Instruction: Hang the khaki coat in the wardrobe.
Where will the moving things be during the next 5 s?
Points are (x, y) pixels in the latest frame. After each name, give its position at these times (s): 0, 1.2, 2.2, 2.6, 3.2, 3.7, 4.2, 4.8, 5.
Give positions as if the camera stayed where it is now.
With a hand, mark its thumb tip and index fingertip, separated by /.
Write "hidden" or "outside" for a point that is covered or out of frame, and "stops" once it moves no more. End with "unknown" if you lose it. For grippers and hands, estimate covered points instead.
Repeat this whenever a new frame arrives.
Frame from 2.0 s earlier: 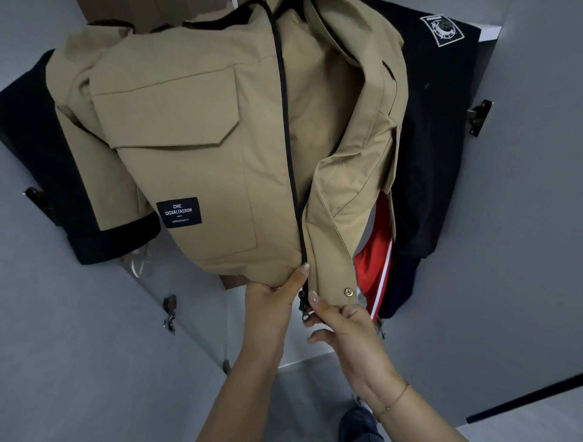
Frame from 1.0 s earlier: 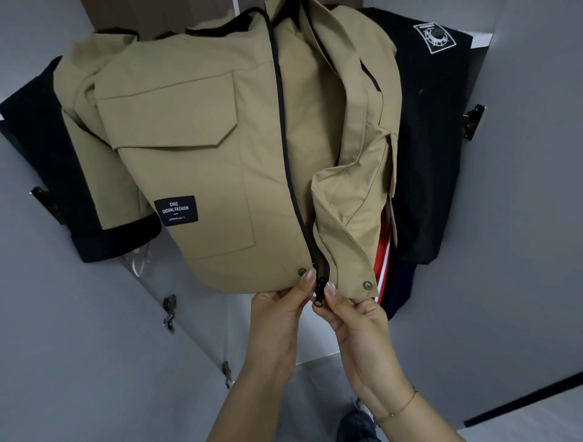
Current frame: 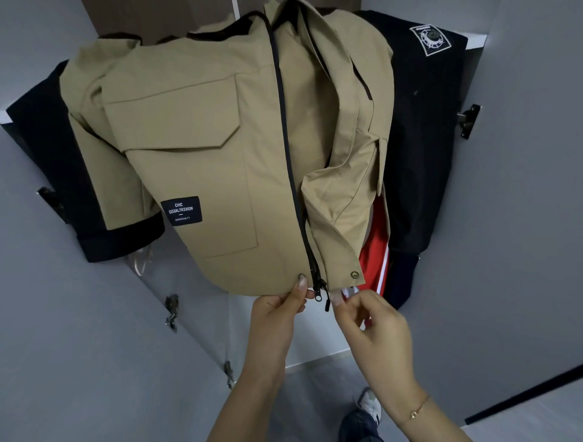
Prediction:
khaki and black coat: (266, 155) (263, 159) (257, 153) (260, 161) (245, 155) (255, 147) (253, 149) (257, 130) (258, 122)
left hand: (303, 278)/(317, 289) (290, 288)/(299, 298) (279, 274)/(295, 282) (277, 290)/(289, 310) (256, 199)/(240, 222) (283, 184)/(269, 199) (276, 208)/(255, 216) (294, 85)/(275, 101) (283, 88)/(260, 99)
right hand: (334, 295)/(346, 321) (310, 275)/(315, 296) (290, 275)/(297, 294) (304, 211)/(307, 213) (275, 155)/(274, 174) (275, 108)/(295, 133) (281, 21)/(300, 27) (269, 23)/(296, 34) (263, 22)/(290, 30)

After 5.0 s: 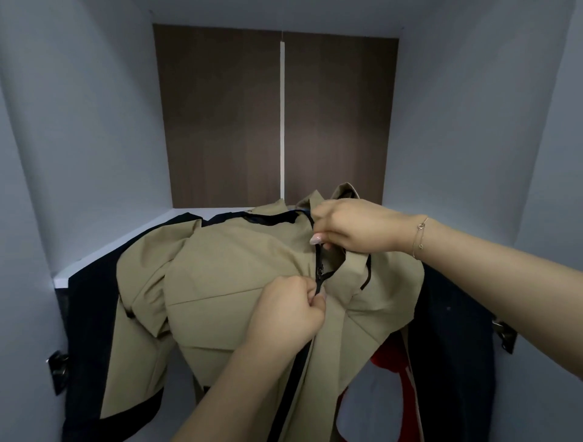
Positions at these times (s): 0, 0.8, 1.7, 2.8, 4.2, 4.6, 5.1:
khaki and black coat: (291, 324) (304, 300) (295, 276) (287, 278) outside outside outside
blue hanger: hidden hidden hidden (302, 192) (369, 370) outside outside
left hand: (319, 292)/(297, 305) (325, 231)/(307, 247) (322, 228)/(312, 240) (306, 223)/(302, 235) (282, 437)/(232, 412) outside outside
right hand: (309, 239)/(331, 245) (312, 192)/(325, 200) (300, 162)/(312, 176) (315, 210)/(326, 212) (428, 415)/outside outside outside

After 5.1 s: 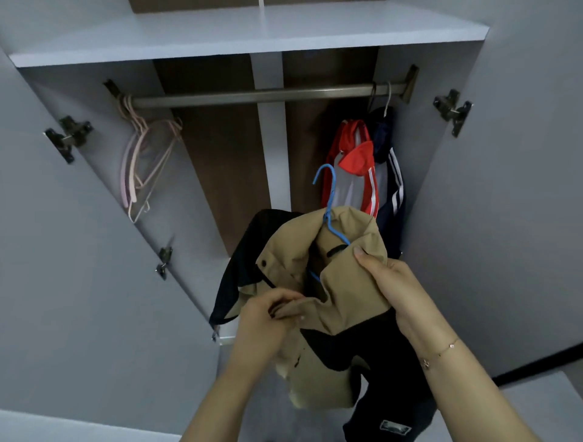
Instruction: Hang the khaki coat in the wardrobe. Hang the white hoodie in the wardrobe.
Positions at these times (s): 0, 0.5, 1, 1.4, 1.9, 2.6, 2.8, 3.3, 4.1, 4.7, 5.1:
khaki and black coat: (328, 328) (312, 301) (311, 276) (312, 236) (328, 183) (329, 200) (329, 200) (329, 200) hidden hidden hidden
blue hanger: (330, 226) (294, 212) (298, 189) (308, 149) (335, 106) (341, 115) (341, 115) (341, 115) hidden hidden hidden
left hand: (300, 318)/(310, 302) (317, 315)/(313, 318) (258, 210)/(262, 202) (277, 172)/(281, 166) (297, 136)/(301, 127) (296, 163)/(303, 149) (269, 192)/(273, 176) (168, 313)/(153, 287) unknown
right hand: (352, 245)/(347, 261) (319, 232)/(309, 255) (316, 222)/(309, 222) (323, 178)/(318, 184) (341, 133)/(336, 138) (332, 167)/(329, 154) (298, 191)/(288, 180) (211, 287)/(197, 282) unknown

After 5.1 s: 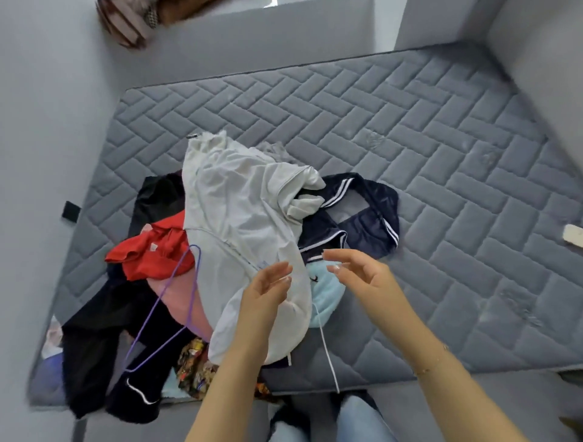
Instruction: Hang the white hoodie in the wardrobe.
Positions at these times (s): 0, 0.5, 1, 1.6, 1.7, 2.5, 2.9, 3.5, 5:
white hoodie with red stripes: (248, 232) (253, 246) (256, 230) (241, 241) (240, 243) (300, 208) (334, 252) (491, 383) outside
left hand: (289, 280)/(289, 263) (225, 278)/(202, 290) (222, 250)/(219, 242) (185, 238)/(197, 233) (185, 256)/(194, 255) (256, 282)/(223, 259) (283, 288)/(283, 278) outside unknown
right hand: (331, 268)/(321, 255) (267, 258)/(260, 251) (266, 263)/(259, 253) (230, 225)/(190, 198) (205, 229)/(177, 229) (276, 140)/(239, 152) (384, 227)/(374, 272) unknown

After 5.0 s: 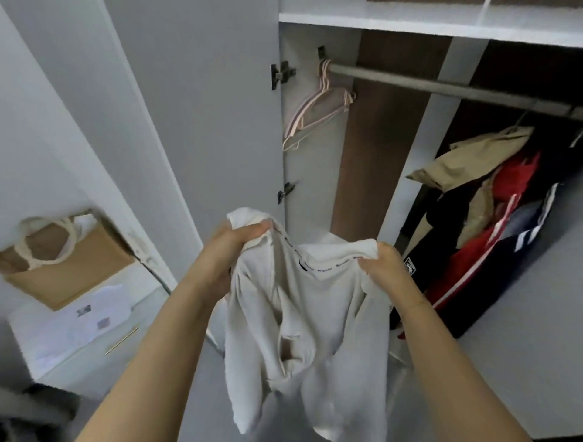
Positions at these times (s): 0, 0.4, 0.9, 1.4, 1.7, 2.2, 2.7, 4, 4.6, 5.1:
white hoodie with red stripes: (310, 328) (321, 234) (285, 182) (286, 157) (291, 155) (290, 152) (286, 163) (281, 229) (260, 250) (250, 256)
pink plastic hanger: (319, 102) (319, 102) (319, 102) (318, 99) (317, 103) (324, 108) (346, 141) (353, 267) (311, 246) (296, 219)
left hand: (272, 229)/(269, 227) (306, 152)/(301, 166) (304, 139)/(305, 146) (291, 123)/(294, 127) (290, 127)/(293, 130) (291, 125)/(294, 127) (300, 126)/(301, 132) (291, 149)/(296, 151) (278, 192)/(291, 185) (283, 202)/(276, 183)
right hand: (363, 259)/(356, 252) (381, 241)/(377, 234) (378, 163)/(374, 158) (303, 112)/(310, 120) (300, 111)/(300, 112) (309, 103)/(307, 107) (331, 139)/(328, 140) (363, 261)/(377, 293) (318, 239)/(326, 270) (302, 213)/(308, 239)

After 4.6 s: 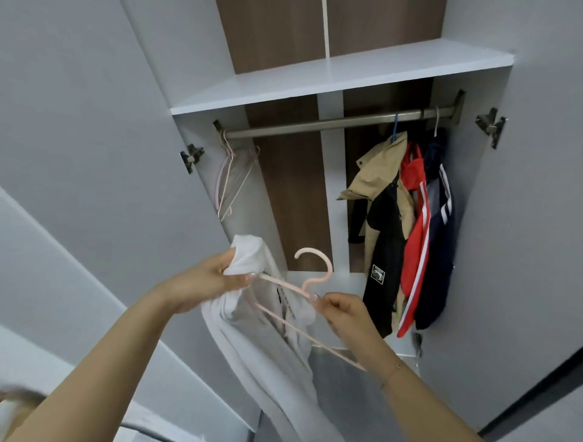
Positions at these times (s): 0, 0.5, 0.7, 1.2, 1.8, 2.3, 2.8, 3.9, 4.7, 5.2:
white hoodie with red stripes: (264, 342) (255, 352) (258, 339) (235, 285) (233, 296) (247, 279) (256, 256) (261, 294) (262, 192) (315, 73)
pink plastic hanger: (301, 305) (261, 284) (253, 263) (219, 200) (175, 239) (183, 201) (204, 178) (206, 220) (236, 84) outside
left hand: (255, 275)/(262, 261) (263, 281)/(243, 264) (257, 253)/(261, 248) (212, 194)/(221, 192) (181, 239)/(171, 243) (188, 206)/(185, 195) (209, 181)/(209, 174) (221, 229)/(222, 230) (224, 117)/(221, 121) outside
right hand: (310, 298)/(331, 324) (283, 281)/(301, 303) (285, 255)/(289, 270) (253, 315)/(267, 283) (308, 195)/(308, 207) (284, 186)/(296, 160) (294, 251)/(300, 247) (297, 227)/(278, 209) (322, 83)/(323, 87) outside

